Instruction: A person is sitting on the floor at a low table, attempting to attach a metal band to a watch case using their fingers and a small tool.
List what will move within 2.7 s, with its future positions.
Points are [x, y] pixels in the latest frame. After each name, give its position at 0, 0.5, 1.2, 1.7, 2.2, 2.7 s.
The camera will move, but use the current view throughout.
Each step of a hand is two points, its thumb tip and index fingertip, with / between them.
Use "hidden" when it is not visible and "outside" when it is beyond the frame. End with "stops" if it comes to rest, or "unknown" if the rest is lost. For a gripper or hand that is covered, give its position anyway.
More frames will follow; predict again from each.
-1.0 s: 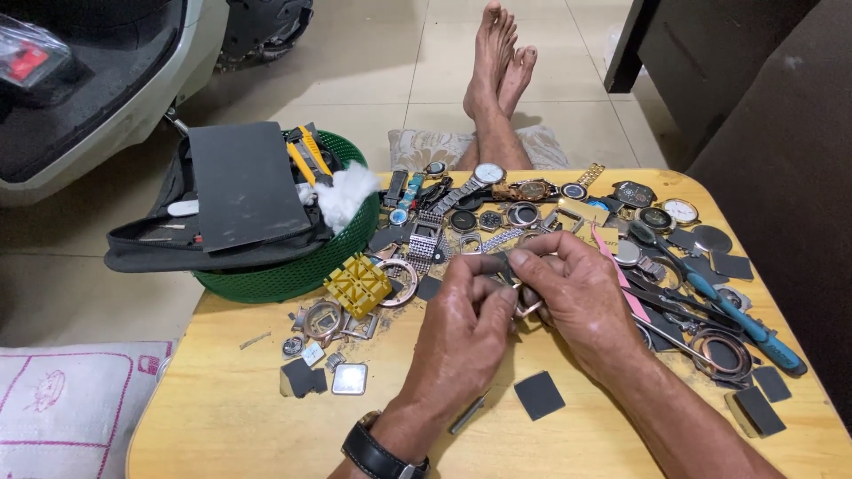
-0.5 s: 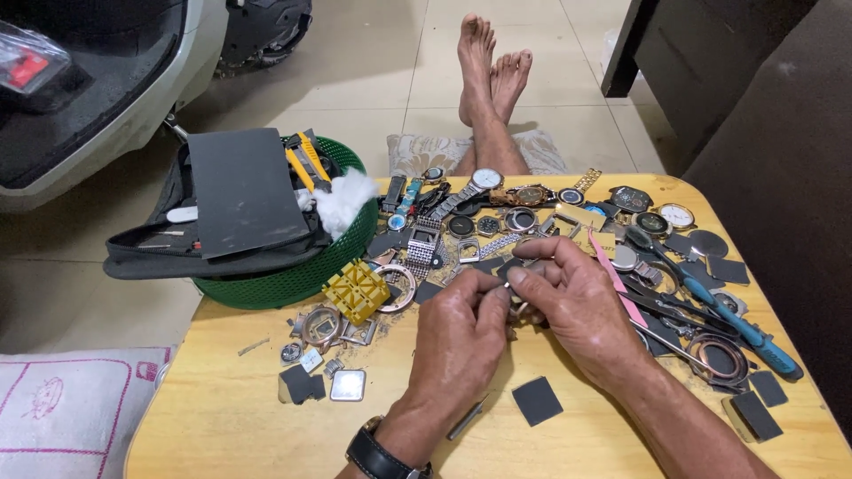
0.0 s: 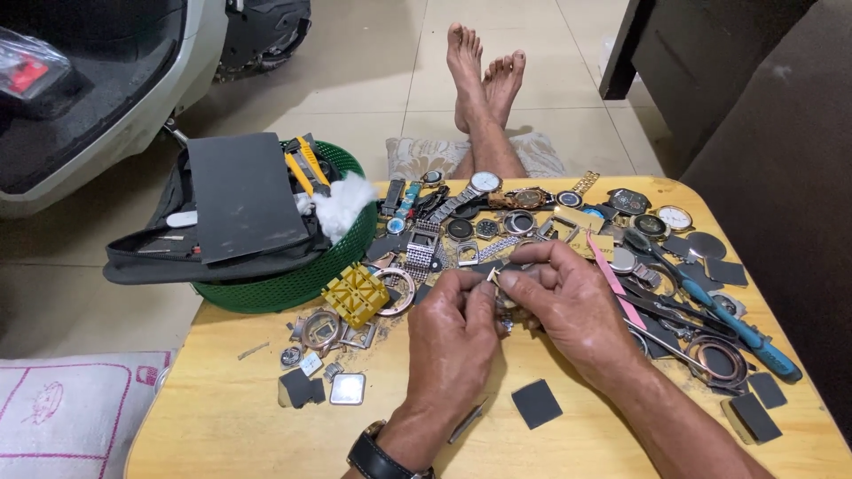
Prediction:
left hand: [493, 296]/[497, 289] [501, 302]/[504, 280] [502, 304]/[503, 279] [511, 306]/[511, 290] [502, 298]/[503, 279] [508, 304]/[506, 282]
right hand: [509, 285]/[510, 263] [516, 278]/[518, 258] [515, 274]/[519, 254] [518, 269]/[522, 253] [511, 278]/[511, 271] [518, 275]/[523, 249]

